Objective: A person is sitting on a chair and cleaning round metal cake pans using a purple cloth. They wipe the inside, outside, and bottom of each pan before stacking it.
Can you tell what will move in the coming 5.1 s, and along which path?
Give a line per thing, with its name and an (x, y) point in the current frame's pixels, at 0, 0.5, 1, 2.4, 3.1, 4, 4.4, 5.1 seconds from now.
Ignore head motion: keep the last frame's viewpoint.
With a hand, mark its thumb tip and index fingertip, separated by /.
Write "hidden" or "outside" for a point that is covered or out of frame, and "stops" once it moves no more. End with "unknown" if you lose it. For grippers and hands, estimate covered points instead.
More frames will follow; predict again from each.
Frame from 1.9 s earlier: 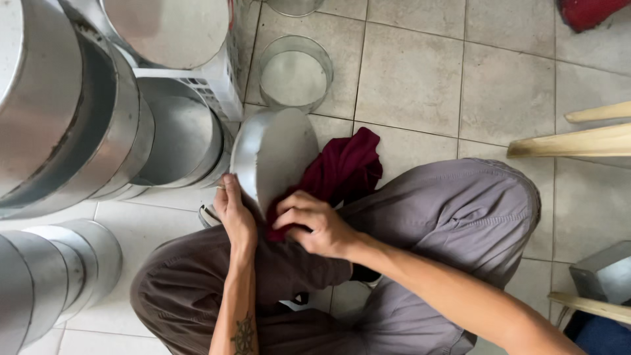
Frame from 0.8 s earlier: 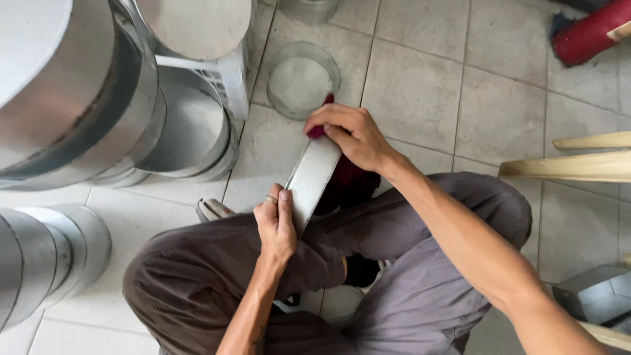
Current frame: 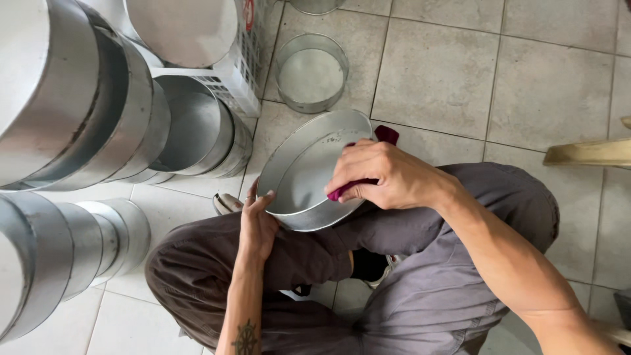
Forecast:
wide shallow metal cake pan: (311, 171) (306, 169) (298, 174) (297, 178) (290, 171) (284, 175) (288, 185) (288, 186)
purple cloth: (363, 168) (459, 109) (308, 182) (331, 177) (354, 155) (346, 166) (274, 130) (320, 155)
left hand: (273, 192)/(263, 175) (268, 197)/(245, 167) (253, 175)/(240, 155) (262, 182)/(251, 156) (265, 183)/(246, 156) (255, 180)/(238, 160) (256, 183)/(243, 158) (281, 190)/(256, 161)
right hand: (333, 198)/(328, 197) (554, 46)/(529, 32) (290, 204)/(279, 163) (331, 155)/(323, 154) (343, 200)/(335, 199) (306, 228)/(309, 228) (260, 126)/(251, 103) (301, 118)/(285, 107)

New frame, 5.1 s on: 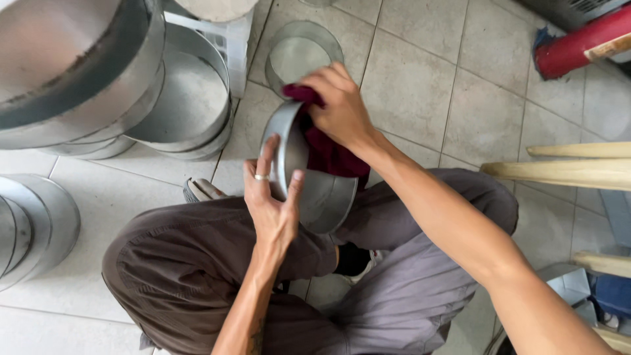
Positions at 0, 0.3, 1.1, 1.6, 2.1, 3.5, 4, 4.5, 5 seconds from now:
wide shallow metal cake pan: (309, 170) (306, 167) (381, 136) (378, 146) (420, 105) (364, 109) (382, 95) (370, 104) (355, 166)
purple cloth: (327, 143) (332, 143) (342, 185) (392, 139) (352, 150) (357, 149) (356, 147) (362, 156) (413, 108)
left hand: (301, 173)/(274, 139) (298, 185)/(269, 152) (340, 202)/(357, 177) (426, 168)/(374, 81) (384, 178)/(400, 117) (318, 183)/(309, 125) (333, 178)/(324, 126) (332, 173)/(316, 115) (317, 186)/(314, 139)
right hand: (311, 102)/(300, 86) (320, 114)/(328, 111) (336, 112)/(334, 106) (397, 99)/(397, 91) (320, 120)/(310, 112) (336, 106)/(348, 81) (333, 108)/(327, 105) (327, 126)/(332, 114) (364, 89)/(395, 60)

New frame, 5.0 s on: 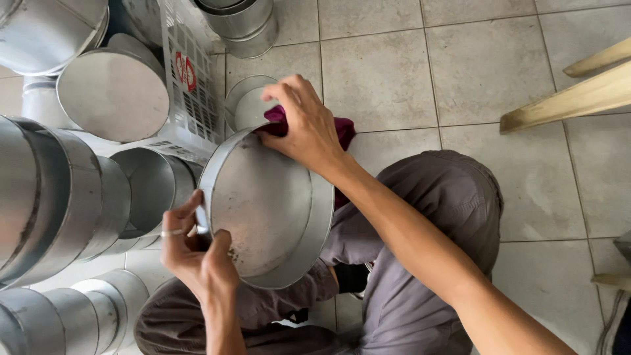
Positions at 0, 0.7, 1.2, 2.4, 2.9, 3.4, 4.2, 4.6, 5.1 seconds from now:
wide shallow metal cake pan: (266, 207) (267, 222) (230, 147) (255, 178) (279, 202) (269, 193) (265, 187) (248, 185) (263, 184)
purple cloth: (315, 128) (283, 146) (308, 175) (294, 134) (219, 202) (237, 153) (205, 221) (209, 213) (262, 129)
left hand: (223, 241)/(204, 206) (216, 209)/(221, 174) (218, 215)/(172, 218) (236, 194)/(248, 199) (257, 203)/(260, 191) (250, 212)/(266, 219) (252, 228)/(269, 231) (237, 224)/(249, 233) (249, 224)/(262, 232)
right hand: (264, 133)/(266, 103) (267, 153)/(259, 122) (250, 183)/(256, 181) (287, 130)/(282, 89) (232, 188)/(219, 169) (237, 128)/(232, 117) (201, 233)/(191, 236) (199, 238)/(183, 224) (261, 139)/(259, 152)

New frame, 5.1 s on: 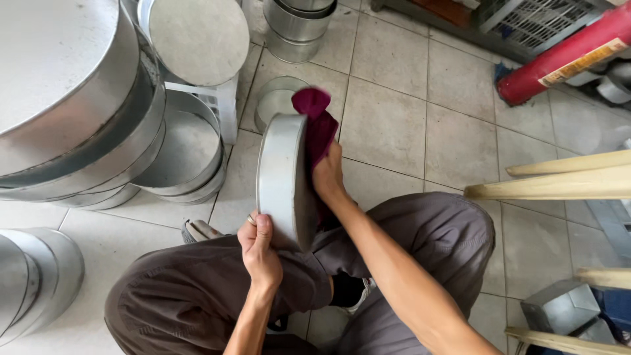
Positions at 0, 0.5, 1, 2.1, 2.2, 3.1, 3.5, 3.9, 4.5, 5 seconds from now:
wide shallow metal cake pan: (286, 180) (290, 163) (284, 97) (309, 189) (316, 199) (164, 348) outside outside outside outside
purple cloth: (318, 128) (322, 129) (342, 170) (382, 146) (389, 138) (285, 200) (288, 200) stops
left hand: (258, 216)/(268, 229) (277, 194)/(288, 208) (294, 123)/(309, 134) (332, 192)/(330, 217) (330, 208)/(315, 241) outside unknown
right hand: (315, 137)/(304, 149) (312, 134)/(297, 126) (358, 176)/(357, 133) (430, 153)/(389, 124) (425, 125)/(382, 134) (261, 194)/(243, 187) (265, 175)/(257, 168) (281, 182)/(272, 178) (291, 170)/(281, 168) (294, 167)/(284, 165)

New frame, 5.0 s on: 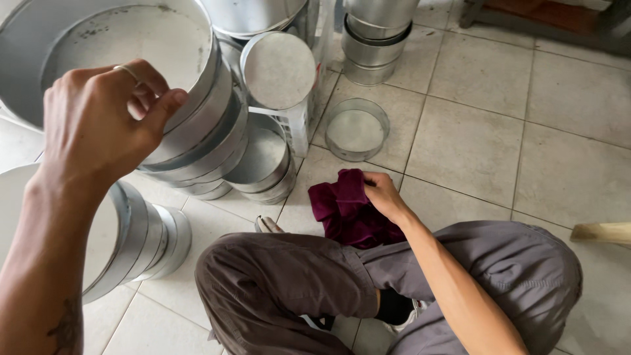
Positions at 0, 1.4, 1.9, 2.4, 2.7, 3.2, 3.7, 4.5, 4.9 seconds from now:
wide shallow metal cake pan: (110, 54) (192, 74) stops
purple cloth: (350, 209) (386, 199) stops
small deep metal cake pan: hidden hidden hidden hidden hidden hidden hidden (545, 16) (538, 31)
stack of small metal cake pans: (377, 35) (377, 35) (368, 78) (373, 81) (382, 82) (416, 77) (467, 92) stops
left hand: (183, 93)/(168, 99) (345, 228)/(348, 220) (340, 233)/(339, 227) (340, 233)/(339, 226) (342, 228)/(344, 221) (343, 213)/(345, 211) (338, 212)/(339, 209) stops
right hand: (350, 180)/(343, 178) (393, 66)/(396, 67) (404, 72)/(407, 77) (398, 74)/(411, 75) (411, 79)/(415, 76) (440, 102)/(445, 93) (476, 138)/(480, 131) (619, 29)/outside (592, 23)/outside

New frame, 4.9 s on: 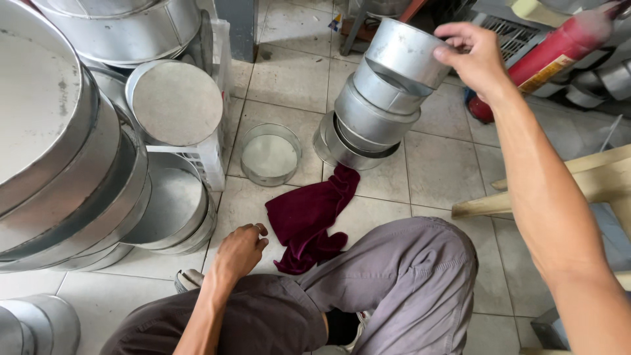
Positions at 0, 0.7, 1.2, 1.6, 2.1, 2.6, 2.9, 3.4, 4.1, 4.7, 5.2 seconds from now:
purple cloth: (311, 217) (311, 217) (317, 219) (319, 198) (287, 215) (296, 216) (278, 193) (258, 215) (303, 215) (293, 221) (286, 223)
small deep metal cake pan: (407, 56) (284, 197) (267, 210) (269, 205) (258, 202) (256, 212) (270, 222) (278, 210) (280, 241) (266, 225) (247, 216)
left hand: (264, 240)/(264, 233) (285, 232)/(273, 212) (252, 211)/(257, 206) (236, 207)/(242, 199) (222, 220)/(230, 220) (226, 226)/(226, 215) (255, 224)/(259, 227) (261, 234)/(259, 247) (275, 227)/(274, 226) (279, 228)/(276, 209) (262, 222)/(261, 217)
right hand: (440, 51)/(442, 26) (297, 178)/(291, 180) (331, 196)/(342, 191) (347, 187)/(341, 170) (269, 231)/(271, 223) (293, 203)/(288, 198) (282, 222)/(268, 209) (279, 241)/(255, 214) (285, 190)/(281, 194) (273, 228)/(271, 207) (287, 220)/(290, 212)

